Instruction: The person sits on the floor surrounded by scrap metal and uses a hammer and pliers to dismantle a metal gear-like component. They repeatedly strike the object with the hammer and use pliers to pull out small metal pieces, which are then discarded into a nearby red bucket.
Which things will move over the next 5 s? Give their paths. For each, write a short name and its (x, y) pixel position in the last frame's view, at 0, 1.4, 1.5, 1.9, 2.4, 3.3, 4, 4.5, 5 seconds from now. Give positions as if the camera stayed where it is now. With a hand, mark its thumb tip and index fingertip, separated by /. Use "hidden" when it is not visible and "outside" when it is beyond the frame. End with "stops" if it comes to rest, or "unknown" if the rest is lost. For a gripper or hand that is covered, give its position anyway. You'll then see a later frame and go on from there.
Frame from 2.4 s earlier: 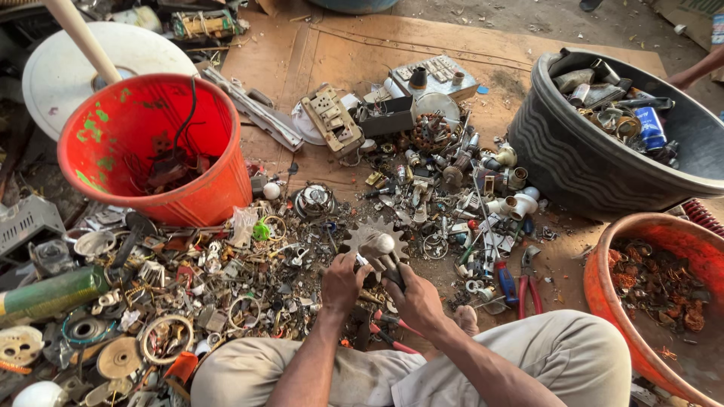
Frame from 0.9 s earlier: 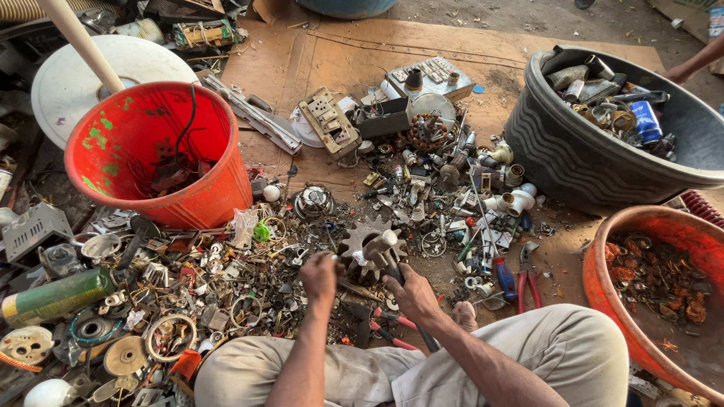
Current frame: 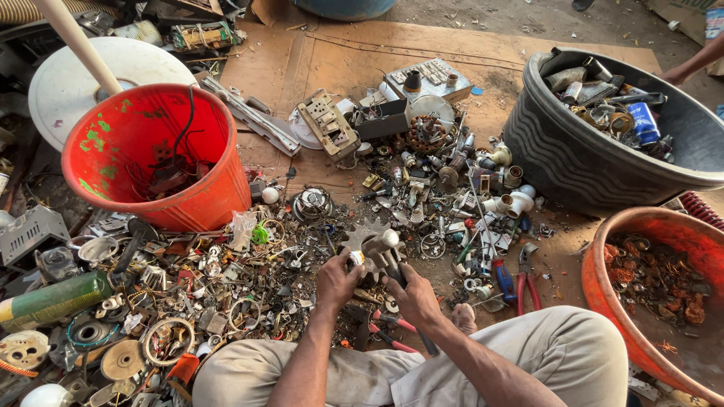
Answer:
metal hammer with dark handle: (402, 283) (408, 326) (406, 323) (401, 294) (387, 283) (395, 335) (401, 338) stops
small white and metal component: (356, 259) (360, 262) (359, 259) (351, 254) (312, 253) (355, 271) (362, 326) (388, 336) (394, 340)
left hand: (363, 266)/(347, 248) (355, 260)/(355, 266) (354, 257)/(352, 254) (341, 247)/(335, 243) (313, 246)/(308, 243) (353, 272)/(356, 274) (355, 305)/(363, 305) (359, 312)/(391, 311) (387, 331)/(395, 325)
right hand: (385, 278)/(395, 273) (394, 311)/(395, 318) (392, 309)/(394, 318) (389, 295)/(392, 289) (375, 285)/(386, 271) (391, 310)/(403, 291) (534, 209)/(527, 206) (402, 349)/(397, 327) (404, 335)/(402, 324)

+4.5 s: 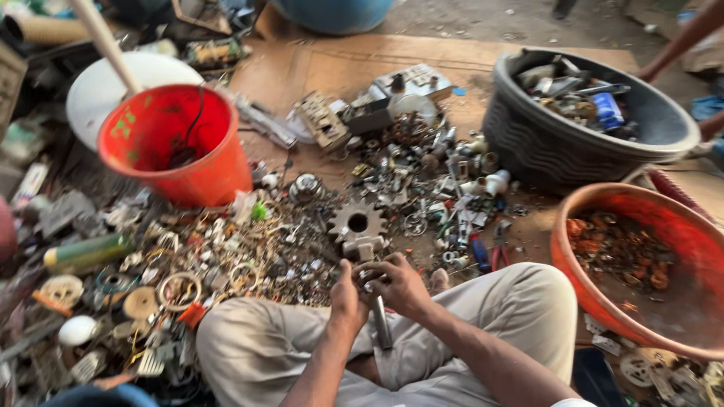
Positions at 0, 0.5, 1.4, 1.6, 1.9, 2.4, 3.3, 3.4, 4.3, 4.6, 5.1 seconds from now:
left hand: (342, 262)/(369, 261) (364, 274)/(371, 271) (369, 279)/(372, 276) (369, 278)/(373, 278) (366, 276)/(370, 280) (369, 276)/(374, 277) (370, 274)/(373, 273) (369, 275)/(373, 274) (370, 271)/(376, 275) stops
right hand: (374, 284)/(370, 267) (377, 275)/(375, 268) (376, 275)/(377, 274) (377, 275)/(377, 275) (375, 280)/(376, 273) (377, 276)/(376, 273) (379, 274)/(377, 271) stops

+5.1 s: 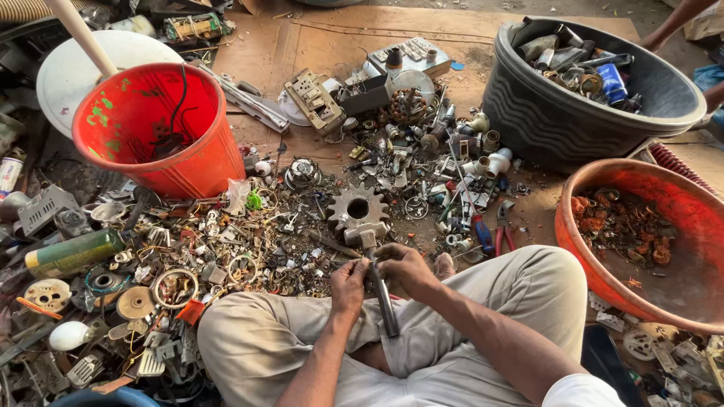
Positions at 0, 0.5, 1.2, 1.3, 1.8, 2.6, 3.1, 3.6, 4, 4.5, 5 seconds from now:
left hand: (365, 261)/(373, 265) (369, 262)/(374, 261) (366, 259)/(373, 269) (364, 258)/(375, 271) (366, 256)/(376, 271) (368, 257)/(376, 271) (368, 257)/(376, 267) (376, 263)/(373, 251) (357, 268)/(359, 258) (359, 267)/(361, 259) (363, 262)/(367, 254)
right hand: (382, 266)/(377, 256) (379, 261)/(375, 260) (376, 264)/(372, 264) (377, 262)/(372, 263) (379, 263)/(374, 263) (378, 264)/(374, 265) (380, 261)/(375, 260) (381, 254)/(375, 259) (420, 231)/(418, 231) (636, 169)/(632, 153) (367, 245)/(362, 230)

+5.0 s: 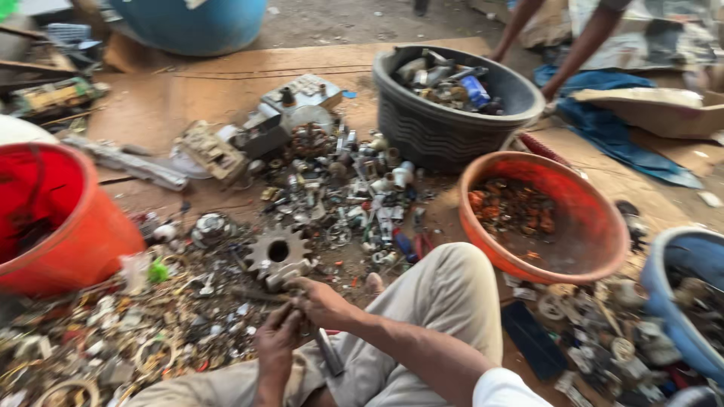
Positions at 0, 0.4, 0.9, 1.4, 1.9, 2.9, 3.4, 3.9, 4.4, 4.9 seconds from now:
pliers with pink-red and black handles: (323, 321) (323, 321) (331, 324) (335, 289) (338, 265) (314, 322) (306, 329) (307, 328) (297, 345) (303, 332)
small white and metal component: (294, 308) (286, 313) (250, 318) (251, 312) (268, 303) (271, 303) (268, 304) (266, 303) (263, 312) (269, 303)
left hand: (292, 313)/(296, 303) (286, 311)/(289, 307) (255, 314)/(260, 312) (255, 311)/(257, 306) (263, 302)/(268, 300) (271, 306)/(271, 298) (270, 306)/(271, 298) (266, 304)/(275, 301) (257, 310)/(270, 305) (266, 304)/(270, 301)
right hand: (290, 296)/(283, 281) (323, 285)/(322, 278) (322, 312)/(332, 308) (320, 276)/(331, 271) (367, 259)/(367, 257) (325, 347)/(322, 341) (323, 360)/(320, 357) (325, 356)/(325, 352) (317, 380)/(313, 374) (322, 365)/(318, 359)

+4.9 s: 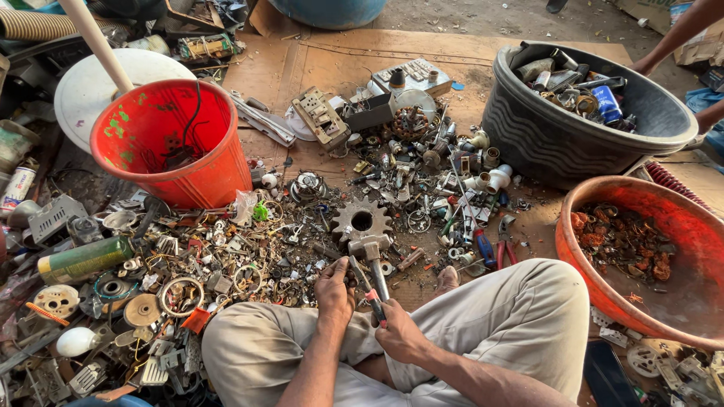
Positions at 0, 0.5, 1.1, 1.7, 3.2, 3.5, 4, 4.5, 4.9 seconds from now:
pliers with pink-red and black handles: (371, 295) (387, 287) (369, 294) (555, 212) (525, 279) (409, 302) (398, 305) stops
small white and metal component: (345, 261) (334, 265) (337, 259) (333, 261) (439, 236) (383, 248) (367, 263) (370, 270) (370, 269)
left hand: (342, 261)/(346, 260) (325, 257)/(331, 259) (333, 257)/(338, 264) (338, 256)/(342, 267) (435, 235)/(436, 223) (378, 251)/(374, 239) (365, 264)/(365, 253) (368, 268)/(370, 259) (366, 268)/(368, 260)
right hand: (382, 329)/(380, 323) (389, 320)/(387, 315) (383, 327)/(379, 320) (529, 241)/(531, 225) (520, 319)/(511, 288) (421, 350)/(402, 315) (406, 354)/(394, 338) stops

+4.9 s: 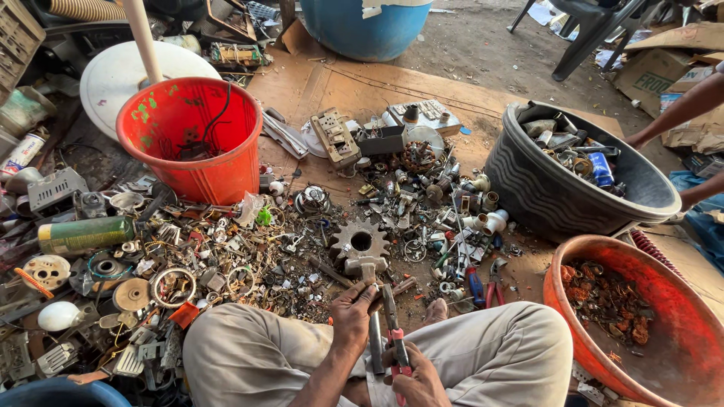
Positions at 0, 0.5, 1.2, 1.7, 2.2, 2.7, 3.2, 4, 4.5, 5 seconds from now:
pliers with pink-red and black handles: (396, 332) (395, 335) (404, 329) (395, 330) (394, 331) (443, 316) (428, 324) (430, 341) (414, 309) (405, 331)
small white and metal component: (374, 289) (375, 291) (368, 290) (372, 287) (374, 292) (365, 298) (361, 284) (539, 247) (374, 272) (369, 276)
left hand: (371, 288)/(374, 280) (369, 288)/(378, 284) (364, 286)/(369, 282) (364, 284)/(372, 281) (371, 288)/(375, 283) (362, 291)/(368, 284) (355, 282)/(360, 281) (539, 240)/(539, 237) (369, 270)/(374, 273) (366, 265)/(378, 271)
right hand: (398, 380)/(386, 363) (397, 379)/(386, 362) (405, 372)/(396, 359) (399, 373)/(394, 341) (392, 377)/(385, 365) (429, 343)/(430, 323) (432, 349)/(419, 329) (426, 348)/(418, 344) (419, 343)/(420, 339) (419, 365)/(407, 355)

